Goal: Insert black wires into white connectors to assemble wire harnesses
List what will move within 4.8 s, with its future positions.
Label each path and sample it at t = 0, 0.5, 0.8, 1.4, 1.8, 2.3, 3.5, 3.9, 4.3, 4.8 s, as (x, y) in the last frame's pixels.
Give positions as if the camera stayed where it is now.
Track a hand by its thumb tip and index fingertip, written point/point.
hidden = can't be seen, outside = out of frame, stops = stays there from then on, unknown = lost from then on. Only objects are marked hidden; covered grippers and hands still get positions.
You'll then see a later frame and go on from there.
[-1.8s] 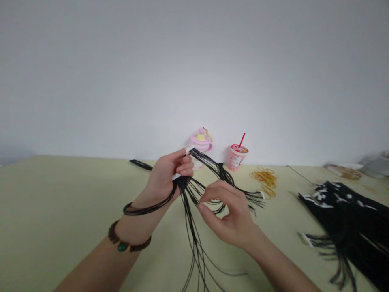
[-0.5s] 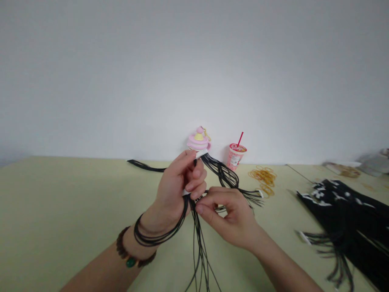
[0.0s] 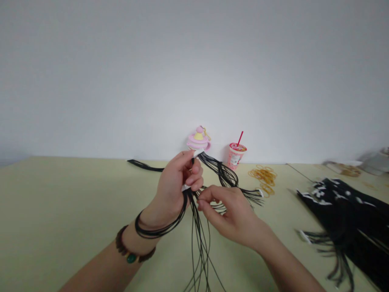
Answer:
black wire harness with white connectors: (191, 195) (183, 178) (183, 178) (196, 202) (196, 201) (195, 202) (166, 176) (174, 178) (180, 185) (187, 192)
left hand: (195, 154)/(192, 162) (182, 155)/(178, 155) (182, 155)/(178, 156) (207, 162)/(207, 173) (207, 163)/(207, 172) (205, 164)/(205, 172) (168, 146)/(164, 149) (174, 147)/(170, 151) (185, 153)/(179, 157) (193, 157)/(188, 163)
right hand: (204, 206)/(200, 207) (332, 172)/(325, 167) outside (214, 183)/(214, 193) (214, 183)/(213, 191) (213, 183)/(213, 191) (214, 183)/(207, 179) (207, 205)/(200, 204) (199, 209)/(196, 212) (198, 212)/(188, 214)

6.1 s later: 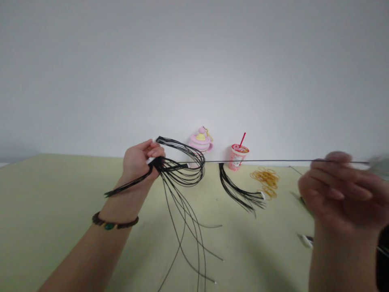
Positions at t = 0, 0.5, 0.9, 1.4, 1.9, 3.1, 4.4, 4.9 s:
black wire harness with white connectors: (160, 165) (190, 193) (193, 203) (194, 205) (191, 200) (194, 203) stops
left hand: (156, 144)/(148, 142) (198, 157)/(195, 163) (210, 163)/(208, 171) (211, 165)/(209, 173) (208, 162)/(203, 169) (210, 165)/(207, 173) (211, 169)/(207, 177) (212, 168)/(209, 178)
right hand: (344, 170)/(341, 165) (211, 188)/(209, 198) (214, 182)/(210, 192) (214, 183)/(210, 194) (220, 182)/(215, 185) (215, 181)/(211, 190) (217, 182)/(216, 191) (217, 182)/(215, 191)

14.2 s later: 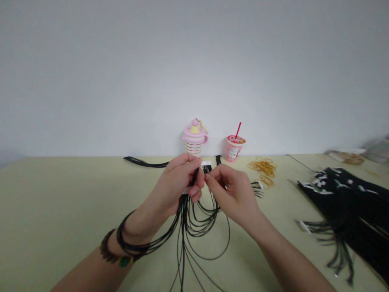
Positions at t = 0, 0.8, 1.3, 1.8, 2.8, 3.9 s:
black wire harness with white connectors: (185, 200) (183, 208) (182, 192) (157, 174) (163, 181) (183, 191)
left hand: (204, 160)/(201, 169) (206, 163)/(203, 170) (195, 153)/(192, 163) (160, 139)/(149, 147) (172, 147)/(158, 153) (186, 148)/(185, 157)
right hand: (209, 178)/(208, 186) (208, 177)/(206, 189) (203, 176)/(204, 170) (201, 188)/(201, 174) (193, 218)/(181, 229) (184, 202)/(190, 222)

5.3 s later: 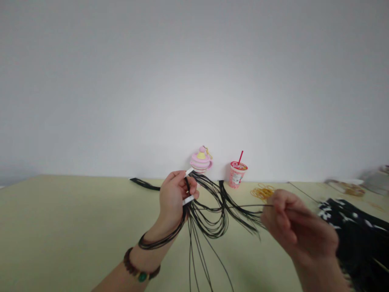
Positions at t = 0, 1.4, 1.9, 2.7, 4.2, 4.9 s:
black wire harness with white connectors: (191, 207) (200, 222) (200, 222) (199, 224) (199, 224) (204, 227)
left hand: (187, 172)/(185, 178) (205, 177)/(205, 186) (204, 178)/(205, 187) (206, 178)/(207, 187) (205, 178)/(206, 188) (212, 183)/(213, 194)
right hand: (285, 209)/(279, 208) (221, 214)/(224, 228) (220, 212)/(221, 227) (219, 214)/(220, 230) (218, 213)/(220, 230) (221, 201)/(223, 212)

